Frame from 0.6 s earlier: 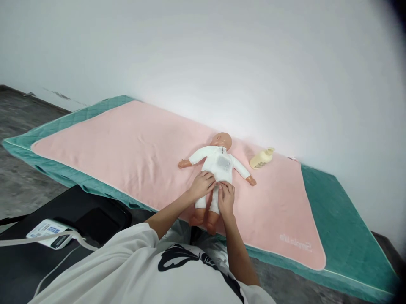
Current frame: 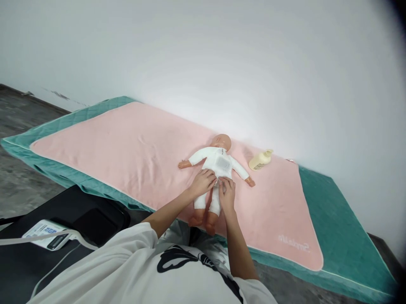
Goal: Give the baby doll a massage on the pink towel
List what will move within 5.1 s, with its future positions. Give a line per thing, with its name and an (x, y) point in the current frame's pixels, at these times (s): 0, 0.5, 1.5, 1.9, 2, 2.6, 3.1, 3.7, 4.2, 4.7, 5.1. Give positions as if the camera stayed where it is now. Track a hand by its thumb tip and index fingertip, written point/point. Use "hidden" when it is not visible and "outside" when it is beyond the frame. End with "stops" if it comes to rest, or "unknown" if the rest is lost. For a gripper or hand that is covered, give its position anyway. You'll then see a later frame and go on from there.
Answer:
left hand: (216, 180)/(216, 181) (217, 179)/(216, 179) (219, 175)/(219, 172) (219, 173)/(221, 168) (219, 170)/(222, 163) (221, 167)/(222, 162) (221, 165)/(223, 160) (220, 163)/(223, 159) (221, 160)/(223, 155) (220, 162)/(223, 157) (219, 181)/(217, 183)
right hand: (222, 183)/(218, 179) (223, 183)/(218, 179) (224, 176)/(220, 171) (226, 175)/(221, 170) (228, 173)/(223, 167) (225, 168)/(223, 162) (224, 164)/(222, 159) (222, 161)/(220, 158) (224, 159)/(220, 155) (226, 163)/(225, 158) (222, 181)/(217, 181)

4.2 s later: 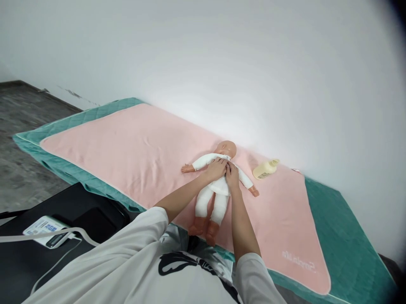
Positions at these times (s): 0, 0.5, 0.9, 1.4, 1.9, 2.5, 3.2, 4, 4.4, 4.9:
left hand: (225, 167)/(228, 162) (224, 169)/(227, 163) (223, 189)/(221, 190) (222, 186)/(221, 187) (222, 185)/(221, 185) (223, 180)/(222, 180) (225, 174)/(228, 170) (226, 169)/(228, 165) stops
right hand: (228, 166)/(225, 161) (231, 171)/(229, 165) (225, 189)/(220, 188) (225, 187)/(220, 186) (225, 185)/(220, 183) (226, 181)/(221, 180) (228, 173)/(226, 167) (228, 167)/(226, 163) stops

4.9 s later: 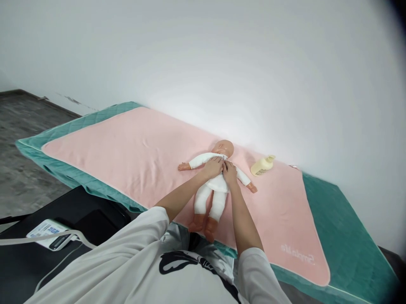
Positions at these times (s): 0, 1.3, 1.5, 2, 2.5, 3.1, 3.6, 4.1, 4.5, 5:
left hand: (223, 165)/(225, 162) (216, 185)/(219, 184) (216, 185)/(217, 185) (218, 183)/(220, 182) (219, 179)/(219, 179) (222, 171)/(223, 169) (222, 169)/(224, 166) (222, 165)/(224, 162) (221, 167)/(223, 164) (218, 167)/(224, 162)
right hand: (225, 164)/(222, 161) (223, 184)/(218, 184) (222, 185)/(218, 185) (223, 182)/(219, 182) (223, 178)/(219, 178) (224, 171)/(223, 164) (224, 170)/(223, 161) (224, 166)/(222, 160) stops

